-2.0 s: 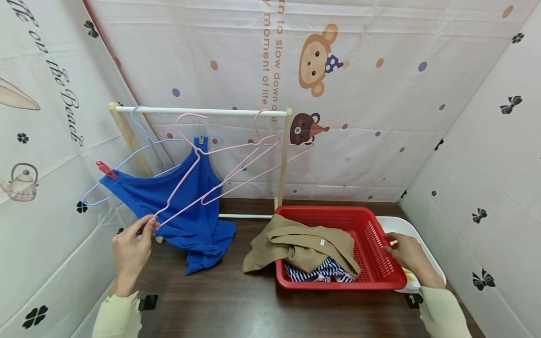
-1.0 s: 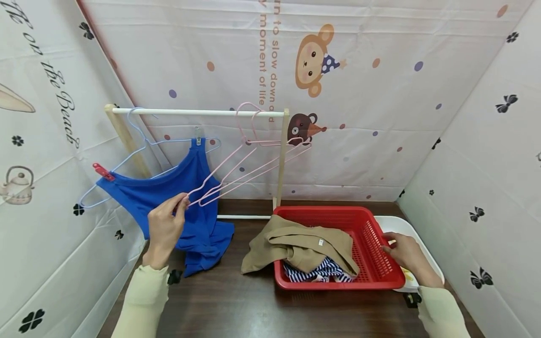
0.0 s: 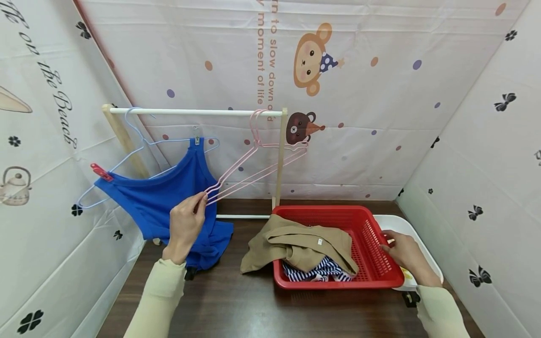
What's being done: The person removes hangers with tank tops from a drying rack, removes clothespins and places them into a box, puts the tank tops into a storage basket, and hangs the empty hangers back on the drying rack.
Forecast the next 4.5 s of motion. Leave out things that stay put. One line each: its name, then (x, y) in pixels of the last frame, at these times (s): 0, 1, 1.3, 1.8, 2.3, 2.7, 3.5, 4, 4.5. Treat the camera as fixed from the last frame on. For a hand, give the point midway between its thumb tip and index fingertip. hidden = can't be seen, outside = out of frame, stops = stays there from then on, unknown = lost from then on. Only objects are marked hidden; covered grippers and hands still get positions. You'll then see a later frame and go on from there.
left hand: (205, 196) (253, 225) (268, 235) (279, 240) (299, 267) (285, 251) (261, 243) (259, 237) (276, 221)

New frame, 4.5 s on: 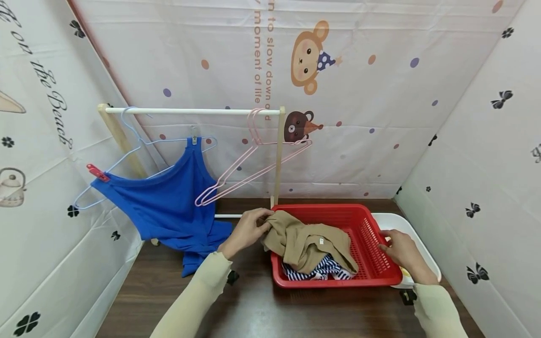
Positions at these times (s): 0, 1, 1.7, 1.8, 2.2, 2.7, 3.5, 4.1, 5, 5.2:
khaki tank top: (308, 243) (318, 249) stops
left hand: (274, 221) (305, 238) (299, 243) (297, 239) (283, 229) (260, 210) (194, 188) (127, 170) (87, 172) (90, 177)

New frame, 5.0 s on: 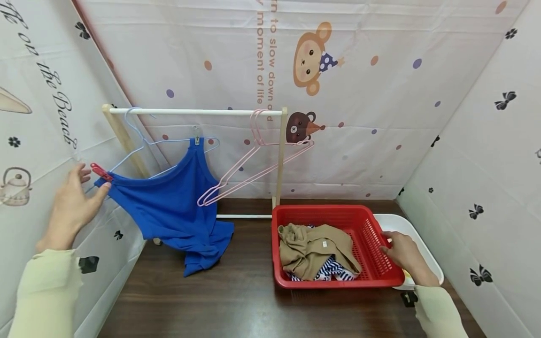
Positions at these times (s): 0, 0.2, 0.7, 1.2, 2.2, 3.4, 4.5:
blue tank top: (176, 206) (176, 206) (177, 210) (175, 210) (173, 208) (173, 225) (182, 244)
light blue wire hanger: (148, 159) (148, 159) (150, 160) (152, 161) (149, 155) (155, 178) (174, 207)
red clothespin: (101, 172) (101, 172) (104, 177) (107, 177) (99, 173) (101, 200) (125, 228)
gray clothespin: (197, 136) (197, 136) (197, 136) (198, 135) (198, 129) (204, 148) (220, 180)
left hand: (91, 172) (95, 176) (103, 185) (113, 188) (105, 185) (106, 212) (126, 238)

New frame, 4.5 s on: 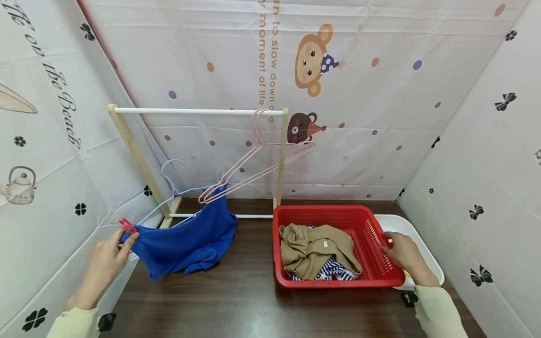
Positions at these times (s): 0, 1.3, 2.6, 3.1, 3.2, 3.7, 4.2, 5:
blue tank top: (186, 241) (193, 247) (224, 240) (236, 238) (239, 236) (259, 231) (272, 224) (292, 207)
light blue wire hanger: (176, 207) (199, 221) (235, 206) (251, 202) (254, 198) (271, 191) (286, 179) (313, 151)
red clothespin: (128, 226) (147, 240) (179, 220) (195, 212) (196, 210) (211, 199) (222, 184) (245, 155)
gray clothespin: (221, 180) (240, 200) (286, 187) (302, 184) (306, 180) (328, 175) (346, 166) (381, 137)
left hand: (129, 237) (149, 250) (183, 231) (197, 225) (199, 223) (215, 212) (226, 199) (251, 168)

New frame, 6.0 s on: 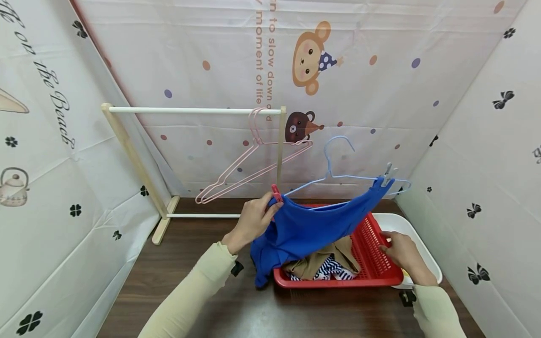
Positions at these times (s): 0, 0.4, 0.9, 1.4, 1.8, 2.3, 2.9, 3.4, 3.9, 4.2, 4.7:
blue tank top: (307, 228) (307, 236) (307, 243) stops
light blue wire hanger: (331, 189) (328, 205) (327, 215) (329, 222) stops
red clothespin: (276, 193) (278, 208) (280, 220) (284, 225) (287, 225) stops
gray clothespin: (388, 175) (379, 194) (371, 207) (371, 215) (371, 219) stops
left hand: (281, 205) (283, 218) (283, 231) (286, 235) (288, 237) stops
right hand: (386, 244) (386, 244) (385, 244) (386, 244) (385, 245) (389, 240) (385, 219) (379, 223) (377, 220) (376, 223) (378, 224)

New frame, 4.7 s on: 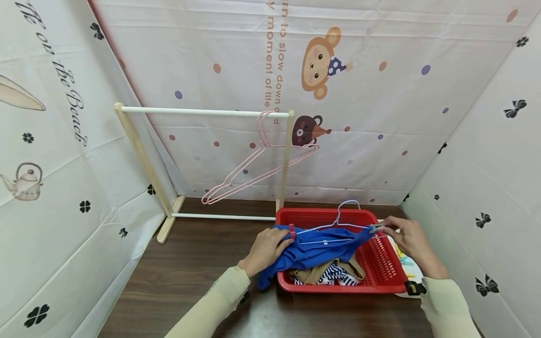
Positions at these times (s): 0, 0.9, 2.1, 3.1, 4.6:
gray clothespin: (378, 228) (385, 225) (415, 226) (411, 249) hidden
right hand: (384, 230) (394, 228) (420, 228) (412, 255) (388, 218)

